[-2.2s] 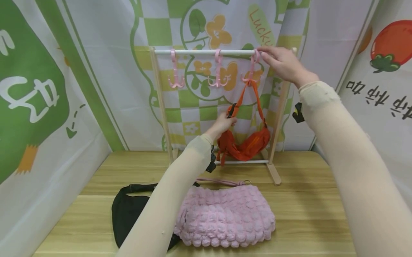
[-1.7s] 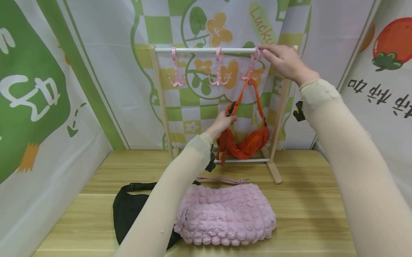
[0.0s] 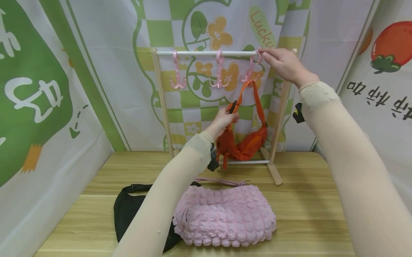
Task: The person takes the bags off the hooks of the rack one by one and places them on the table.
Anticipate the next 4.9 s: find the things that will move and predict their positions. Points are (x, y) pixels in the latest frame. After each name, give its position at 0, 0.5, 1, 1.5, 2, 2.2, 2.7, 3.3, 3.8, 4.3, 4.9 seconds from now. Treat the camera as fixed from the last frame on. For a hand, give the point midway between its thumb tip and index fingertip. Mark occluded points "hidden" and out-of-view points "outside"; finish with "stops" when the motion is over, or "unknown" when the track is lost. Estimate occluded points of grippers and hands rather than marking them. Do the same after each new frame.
orange waist bag: (243, 148) (243, 148) (242, 148) (242, 147) (241, 147) (241, 147) (240, 146) (242, 145) (241, 162) (247, 160) (246, 164)
left hand: (231, 111) (232, 110) (231, 107) (231, 106) (229, 105) (229, 105) (230, 104) (232, 98) (237, 98) (243, 97) (241, 98)

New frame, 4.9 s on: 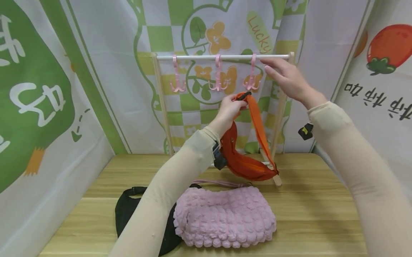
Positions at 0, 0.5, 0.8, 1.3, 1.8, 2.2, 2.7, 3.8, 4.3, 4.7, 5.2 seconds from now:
left hand: (240, 100) (239, 99) (238, 99) (239, 98) (237, 99) (237, 99) (235, 100) (226, 104) (222, 107) (222, 109) (218, 113)
right hand: (256, 66) (260, 81) (260, 92) (257, 105) (250, 118) (247, 127) (252, 127) (268, 117) (269, 117) stops

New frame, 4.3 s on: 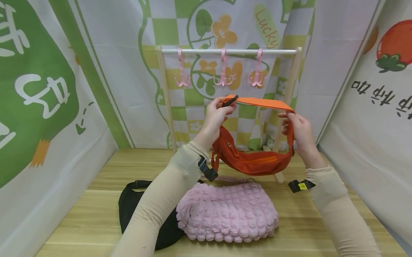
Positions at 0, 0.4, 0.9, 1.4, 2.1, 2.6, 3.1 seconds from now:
orange waist bag: (253, 161) (252, 162) (252, 164) (253, 164) (255, 164) (259, 163) (265, 165)
left hand: (227, 103) (227, 105) (223, 109) (219, 113) (218, 118) (219, 120) (220, 123)
right hand: (275, 114) (275, 117) (275, 117) (280, 120) (285, 123) (291, 125) (298, 127)

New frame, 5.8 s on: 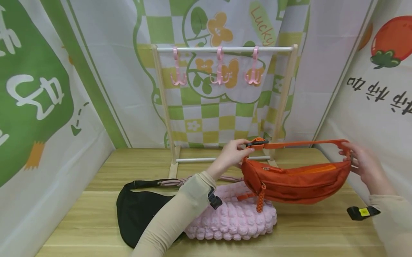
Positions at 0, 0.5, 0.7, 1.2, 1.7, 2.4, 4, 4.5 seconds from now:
orange waist bag: (296, 182) (301, 188) (300, 189) (296, 192) (293, 194) (291, 196) (293, 200) (294, 201)
left hand: (248, 146) (251, 152) (250, 153) (247, 154) (245, 156) (243, 160) (240, 168) (239, 168)

